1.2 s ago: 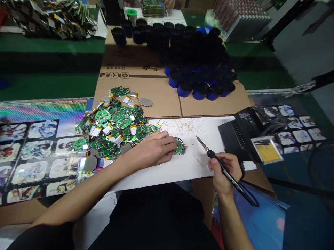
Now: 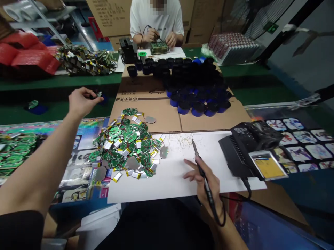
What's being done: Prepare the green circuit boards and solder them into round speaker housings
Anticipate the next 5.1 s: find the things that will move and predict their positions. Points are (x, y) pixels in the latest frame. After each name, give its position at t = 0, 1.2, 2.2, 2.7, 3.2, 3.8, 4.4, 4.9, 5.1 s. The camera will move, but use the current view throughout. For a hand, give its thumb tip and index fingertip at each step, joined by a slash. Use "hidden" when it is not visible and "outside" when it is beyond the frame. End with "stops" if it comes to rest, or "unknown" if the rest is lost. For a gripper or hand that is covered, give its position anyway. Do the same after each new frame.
black soldering iron: (204, 176) (211, 156) (204, 167) (211, 165) (204, 175) (190, 170) (191, 164) (191, 155) (191, 156)
blue speaker housing with circuit board: (99, 97) (79, 107) stops
round blue speaker housing: (171, 92) (162, 101) (171, 168) (171, 168) (172, 163) (172, 158) stops
green circuit board with battery: hidden (187, 147) (178, 150) (188, 156) (187, 166) (174, 161) (171, 161) stops
left hand: (109, 96)/(96, 98) (161, 110)/(157, 105) (179, 155)/(170, 159) (166, 168)/(172, 156) (176, 170)/(176, 155) (173, 153)/(168, 155) (172, 153)/(168, 156) (172, 154)/(172, 155) (171, 153)/(171, 155)
right hand: (195, 173)/(193, 159) (193, 149)/(200, 145) (180, 161)/(187, 153) (185, 166)/(195, 153) (189, 174)/(190, 163) (179, 169)/(175, 162) (176, 161)/(177, 154) (174, 153)/(179, 147) (175, 153)/(179, 147)

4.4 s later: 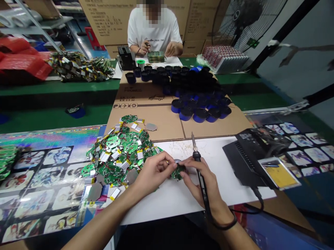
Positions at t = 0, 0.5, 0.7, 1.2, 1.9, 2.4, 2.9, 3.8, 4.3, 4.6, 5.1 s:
black soldering iron: (200, 176) (200, 166) (201, 167) (193, 180) (227, 181) (234, 189) (227, 188) (225, 192) (209, 183) (200, 179) (203, 174)
left hand: (178, 164)/(174, 167) (179, 165)/(178, 166) (178, 164)/(177, 166) (173, 172)/(175, 174) (175, 172)/(177, 175) (174, 172)/(177, 175) (174, 172)/(177, 175) (174, 172)/(176, 176) (174, 172)/(176, 176) (176, 173)/(178, 174) (178, 175)/(181, 175)
right hand: (183, 173)/(184, 165) (181, 163)/(186, 157) (181, 163)/(186, 157) (181, 181)/(180, 174) (221, 175)/(216, 160) (217, 179)/(217, 178) (208, 182)/(209, 181) (209, 186)/(210, 185) (194, 181)/(191, 169) (183, 180)/(184, 169) (186, 176)/(186, 165)

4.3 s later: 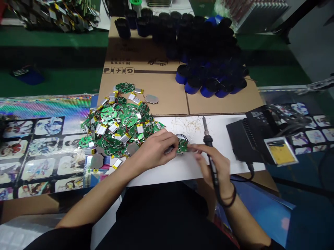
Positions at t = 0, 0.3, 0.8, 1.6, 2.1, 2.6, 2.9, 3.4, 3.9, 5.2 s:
black soldering iron: (211, 158) (202, 155) (206, 150) (228, 186) (225, 186) (237, 187) (238, 176) (250, 174) (177, 145) (262, 158)
round blue speaker housing: (181, 142) (180, 142) (182, 141) (183, 140) (182, 140) (182, 140) (183, 141) (185, 144) (75, 60) (33, 65)
green circuit board with battery: (182, 146) (181, 146) (186, 144) (186, 143) (184, 143) (184, 142) (185, 143) (188, 148) (79, 56) (48, 62)
round blue speaker housing: (182, 74) (182, 74) (182, 74) (182, 74) (182, 74) (182, 74) (182, 74) (182, 74) (182, 74) (181, 157)
green circuit board with battery: hidden hidden hidden hidden hidden hidden hidden hidden (163, 137) (207, 128)
left hand: (176, 147)/(177, 150) (178, 148)/(179, 149) (180, 150)/(182, 150) (180, 149)/(182, 150) (181, 148)/(182, 150) (181, 148)/(182, 150) (180, 149)/(181, 149) (182, 151)/(179, 147) (87, 66)/(69, 61) (176, 167)/(186, 149)
right hand: (196, 156)/(194, 145) (184, 154)/(186, 144) (187, 151)/(189, 141) (214, 174)/(212, 170) (211, 176)/(208, 170) (221, 175)/(220, 169) (222, 168)/(232, 161) (237, 166)/(236, 157) (167, 145)/(167, 140) (220, 147)/(253, 146)

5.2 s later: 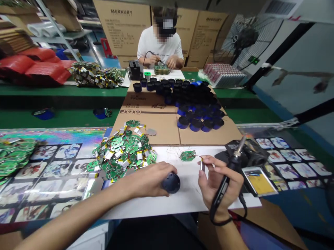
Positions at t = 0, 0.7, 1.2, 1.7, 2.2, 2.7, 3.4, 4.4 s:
black soldering iron: (226, 181) (205, 186) (197, 196) (187, 185) (185, 191) (190, 177) (191, 177) (184, 188)
round blue speaker housing: (171, 183) (172, 185) (171, 180) (170, 173) stops
green circuit board with battery: (188, 156) (186, 167) (180, 189) (172, 175) (168, 179) (170, 180) stops
left hand: (167, 194)/(176, 176) (187, 171)/(182, 162) (163, 173)/(167, 167) (169, 173)/(167, 172) (168, 169)/(166, 171) (170, 173)/(168, 175) (169, 172)/(169, 173) (166, 180)/(167, 182)
right hand: (200, 172)/(216, 170) (182, 180)/(194, 173) (181, 196)/(183, 184) (176, 184)/(173, 178) (172, 186)/(169, 179) (174, 173)/(177, 168) (172, 171)/(179, 168) (172, 185)/(171, 179)

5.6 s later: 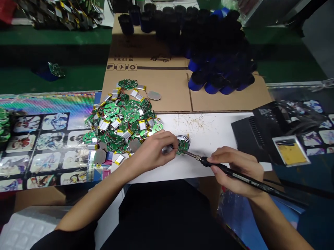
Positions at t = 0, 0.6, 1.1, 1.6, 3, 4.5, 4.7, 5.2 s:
black soldering iron: (230, 172) (228, 164) (243, 165) (238, 168) (228, 162) (207, 151) stops
green circuit board with battery: (182, 147) (182, 147) (182, 146) (182, 146) (182, 146) (184, 142) stops
left hand: (174, 149)/(177, 152) (173, 148)/(177, 152) (174, 148)/(178, 152) (174, 148)/(177, 152) (174, 148)/(177, 152) (180, 147)/(182, 148) stops
right hand: (211, 165)/(209, 163) (209, 158)/(209, 159) (226, 158)/(225, 156) (218, 161)/(219, 161) (210, 157)/(214, 158) (189, 150)/(191, 142) stops

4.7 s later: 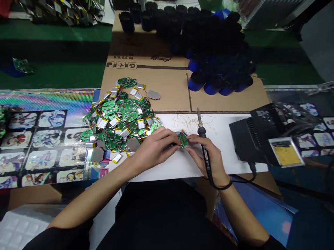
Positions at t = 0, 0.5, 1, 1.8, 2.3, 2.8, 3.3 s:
black soldering iron: (205, 150) (205, 151) (234, 186) (225, 190) (225, 189) (229, 165) (220, 168)
right hand: (188, 148)/(189, 141) (188, 149)/(189, 140) (216, 174)/(215, 166) (208, 175)/(204, 172) (210, 175)/(205, 173) (216, 156)/(220, 152) (209, 160)/(210, 156)

